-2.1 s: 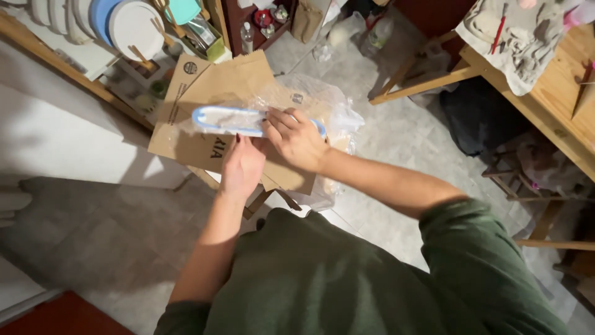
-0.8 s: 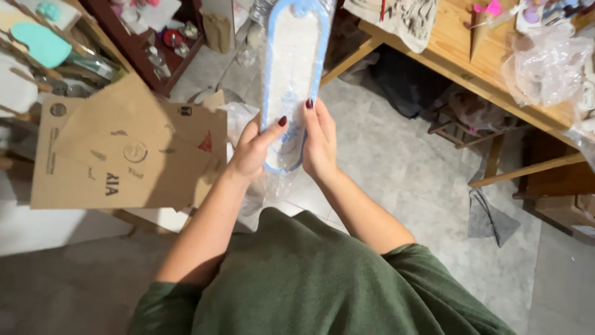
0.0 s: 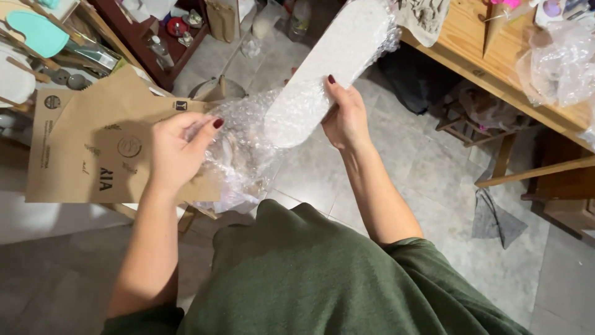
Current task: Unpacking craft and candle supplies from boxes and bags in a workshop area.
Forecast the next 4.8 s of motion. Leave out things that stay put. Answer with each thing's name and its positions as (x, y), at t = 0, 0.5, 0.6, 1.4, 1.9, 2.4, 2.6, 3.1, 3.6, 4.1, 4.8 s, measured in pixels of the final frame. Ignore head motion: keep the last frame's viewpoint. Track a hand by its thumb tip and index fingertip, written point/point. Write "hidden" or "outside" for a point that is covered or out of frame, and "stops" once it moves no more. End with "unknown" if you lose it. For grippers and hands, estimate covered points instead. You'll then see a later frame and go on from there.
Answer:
blue-rimmed oval tray in bubble wrap: (327, 71) (316, 78) (315, 78) (294, 94) (291, 121) (278, 152) (276, 159) (261, 174) (285, 189) (269, 192) (257, 194)
stamped kraft paper bag: (125, 142) (125, 142) (125, 142) (125, 142) (125, 142) (125, 142) (125, 142) (125, 142) (125, 142) (125, 142) (52, 151)
left hand: (221, 132)/(222, 126) (273, 111)/(275, 106) (279, 118)/(284, 112) (269, 142)/(272, 125) (270, 169)/(270, 153) (238, 151)/(249, 140) (242, 147)/(226, 118) (228, 158)/(228, 143) (258, 177)/(264, 179) (183, 175)/(173, 166) (190, 177)/(186, 173)
right hand: (332, 81)/(311, 69) (325, 94)/(303, 78) (325, 91)/(307, 74) (296, 112)/(283, 107) (308, 71)/(311, 49) (328, 158)/(327, 148) (326, 177)/(329, 170) (312, 205)/(311, 201) (272, 164)/(261, 157) (253, 175)/(242, 171) (238, 181)/(227, 175)

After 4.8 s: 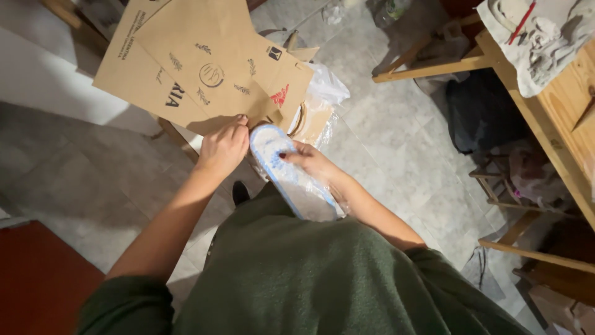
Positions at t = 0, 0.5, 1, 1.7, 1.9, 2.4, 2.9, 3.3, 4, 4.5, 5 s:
blue-rimmed oval tray in bubble wrap: (296, 177) (287, 166) (279, 158) hidden hidden hidden hidden hidden hidden hidden hidden
stamped kraft paper bag: (210, 74) (225, 86) (217, 77) (226, 90) (226, 88) (227, 88) (234, 82) (239, 84) (235, 76) (220, 78) (222, 85)
left hand: (245, 133)/(244, 128) (260, 149)/(266, 133) (262, 148)/(262, 137) (256, 140)/(256, 131) (253, 138)/(256, 131) (256, 134)/(258, 127) (228, 127)/(221, 116) (250, 125)/(243, 127) (243, 119)/(240, 121) (240, 132)/(231, 134) (246, 145)/(238, 153)
right hand: (284, 157)/(276, 146) (304, 170)/(289, 153) (285, 155)/(277, 143) (268, 124)/(267, 107) (275, 122)/(273, 111) (271, 145)/(268, 141) (268, 127)/(275, 110) (288, 114)/(287, 107) (294, 129)/(292, 117) (276, 103)/(285, 110) (275, 109)/(282, 105)

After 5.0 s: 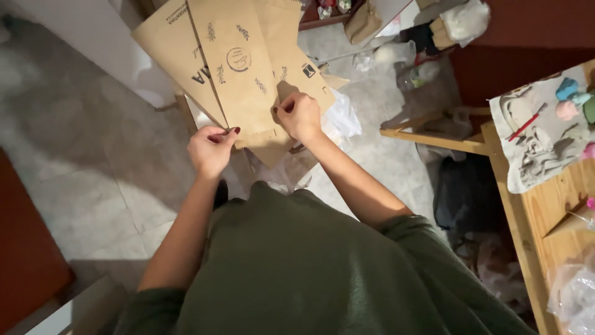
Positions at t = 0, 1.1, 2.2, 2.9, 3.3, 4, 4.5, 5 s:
stamped kraft paper bag: (238, 61) (235, 61) (232, 59) (251, 67) (271, 89) hidden hidden hidden
left hand: (236, 128)/(224, 132) (218, 130)/(215, 109) (215, 114)/(222, 119) (231, 124)/(229, 125) (254, 147)/(243, 136) (384, 245)/(383, 235) (501, 273)/(502, 268) outside
right hand: (277, 107)/(284, 107) (276, 110)/(271, 104) (271, 110)/(268, 113) (280, 121)/(282, 120) (307, 151)/(319, 148) outside outside outside

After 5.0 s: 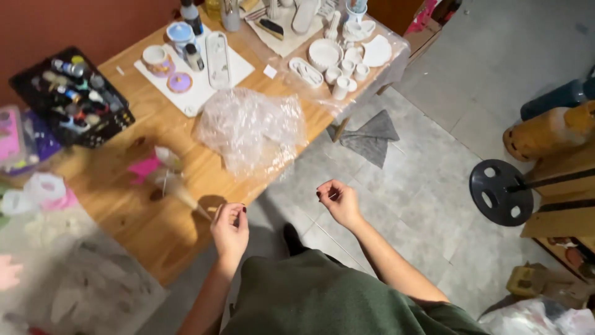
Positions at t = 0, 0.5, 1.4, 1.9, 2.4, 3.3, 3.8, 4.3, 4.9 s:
crumpled bubble wrap sheet: (251, 130) (245, 146) (326, 179) (395, 235) (451, 197) (510, 74) (483, 46) (453, 51) (436, 35)
left hand: (241, 210)/(239, 206) (234, 162)/(198, 139) (321, 197)/(314, 168) (359, 225)/(375, 205) (446, 185)/(461, 179) (504, 65)/(508, 48) (426, 48)/(424, 49) (405, 48)/(407, 49) (412, 45)/(416, 44)
right hand: (322, 194)/(320, 192) (289, 137)/(297, 119) (349, 192)/(348, 184) (401, 242)/(403, 231) (455, 206)/(459, 198) (517, 75)/(517, 74) (491, 41)/(487, 42) (462, 46)/(462, 46) (447, 42)/(443, 34)

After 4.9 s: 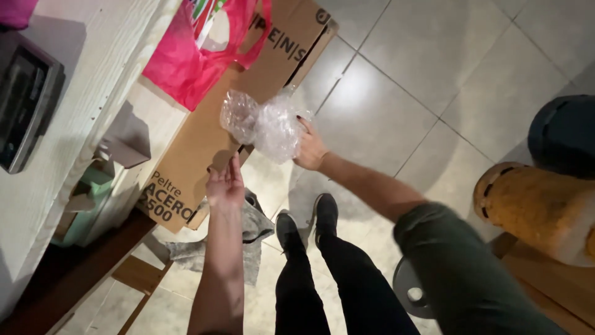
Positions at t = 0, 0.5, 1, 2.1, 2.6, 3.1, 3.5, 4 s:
long Peltre Acero cardboard box: (237, 112) (232, 111) (238, 116) (229, 126) hidden hidden hidden hidden
right hand: (290, 148)/(275, 134) (243, 141)/(229, 120) (263, 169)/(255, 151) (406, 245)/(400, 243) (506, 142)/(470, 142) (404, 116)/(394, 121) (437, 136)/(452, 136) unknown

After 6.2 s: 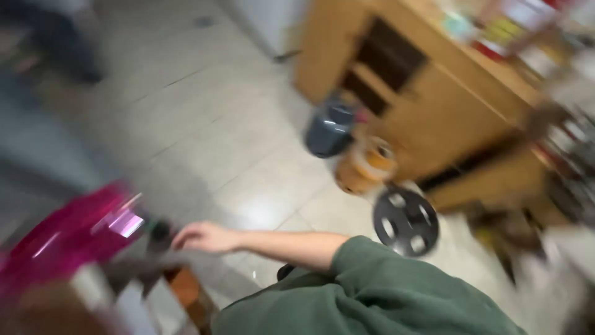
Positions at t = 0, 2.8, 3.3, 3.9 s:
right hand: (184, 244)/(174, 243) (88, 325)/outside outside outside

